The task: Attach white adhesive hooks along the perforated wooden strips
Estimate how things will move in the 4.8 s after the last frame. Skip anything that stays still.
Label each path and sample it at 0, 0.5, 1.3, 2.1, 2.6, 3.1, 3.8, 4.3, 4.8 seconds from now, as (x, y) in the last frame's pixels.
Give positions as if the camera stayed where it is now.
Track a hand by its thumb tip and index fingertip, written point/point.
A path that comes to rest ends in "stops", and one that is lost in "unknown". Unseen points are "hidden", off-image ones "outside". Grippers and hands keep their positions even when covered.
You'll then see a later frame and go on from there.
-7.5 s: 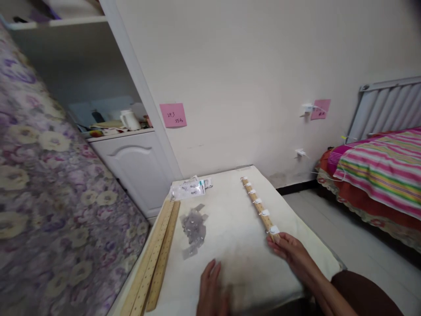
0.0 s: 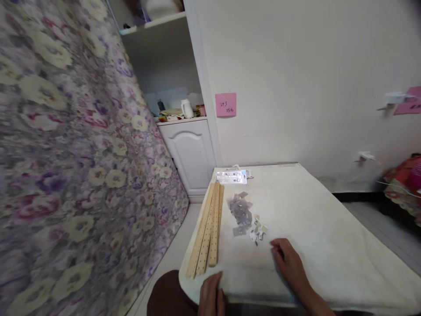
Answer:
right hand: (276, 249)/(272, 245) (275, 251)/(271, 248) (274, 250)/(270, 249) (275, 254)/(271, 254) (275, 254)/(271, 253) (276, 254)/(271, 254) (275, 255)/(271, 254) (276, 258)/(272, 258) (272, 251)/(270, 258)

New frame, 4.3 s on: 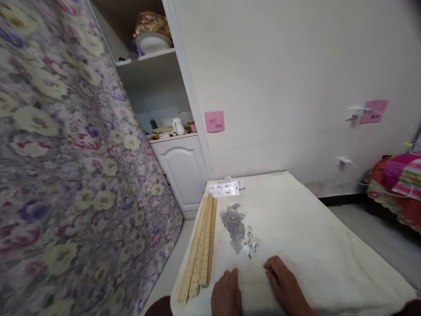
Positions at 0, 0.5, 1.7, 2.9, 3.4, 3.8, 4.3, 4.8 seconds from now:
perforated wooden strip: (208, 240) (208, 240) (208, 240) (207, 239) (218, 245) (226, 253) (284, 279) (285, 269)
right hand: (271, 271)/(266, 272) (264, 264)/(263, 272) (293, 213)/(278, 239) (260, 274)/(265, 293) (228, 278)/(225, 271) (237, 289)/(233, 271) (337, 275)/(324, 279) (338, 274)/(327, 262)

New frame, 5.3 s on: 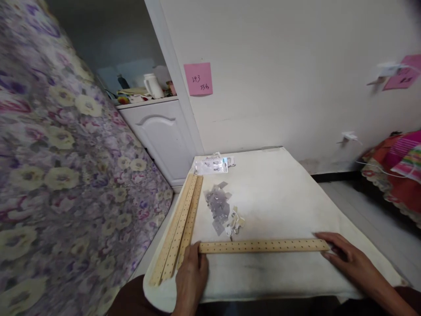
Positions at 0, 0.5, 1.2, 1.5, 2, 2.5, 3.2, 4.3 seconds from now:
perforated wooden strip: (264, 246) (260, 242) (256, 246) (258, 247) (258, 248) (261, 252) stops
white adhesive hook: hidden hidden (229, 231) (231, 234) (228, 233) (216, 252) (216, 267) (205, 248)
left hand: (202, 255)/(202, 243) (202, 250)/(201, 240) (201, 256)/(201, 246) (200, 257)/(202, 248) (200, 259)/(202, 250) (204, 256)/(209, 251) (212, 262)/(209, 273) (201, 262)/(203, 254)
right hand: (324, 252)/(316, 236) (325, 246)/(317, 233) (286, 239)/(281, 237) (237, 238)/(234, 239) (234, 238)/(232, 241) (226, 261)/(225, 264) (221, 261)/(220, 261) (210, 241)/(207, 243)

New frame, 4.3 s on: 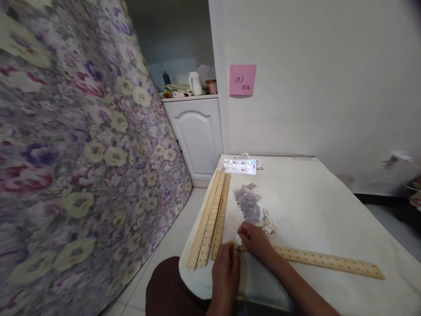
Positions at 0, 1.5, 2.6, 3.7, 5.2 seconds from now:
white adhesive hook: (238, 241) (240, 239) (239, 240) (236, 230) (236, 230)
right hand: (243, 235)/(239, 236) (243, 240)/(241, 237) (253, 238)/(249, 232) (308, 261)/(301, 252) (275, 228)/(274, 230)

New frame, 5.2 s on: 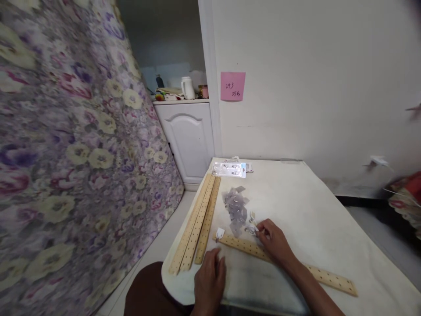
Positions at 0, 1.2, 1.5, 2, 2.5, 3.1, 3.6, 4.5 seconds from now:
white adhesive hook: (254, 230) (250, 279) (252, 279) (251, 276) (243, 253) (238, 244) stops
left hand: (221, 260)/(220, 251) (248, 269)/(246, 280) (255, 278)/(251, 283) (253, 277)/(249, 279) (242, 265)/(243, 263) (235, 253)/(237, 255) stops
right hand: (259, 231)/(258, 233) (250, 276)/(252, 276) (254, 274)/(259, 280) (253, 277)/(254, 275) (247, 248)/(241, 248) (241, 237)/(235, 237) (241, 237)/(236, 238) (242, 245)/(237, 238)

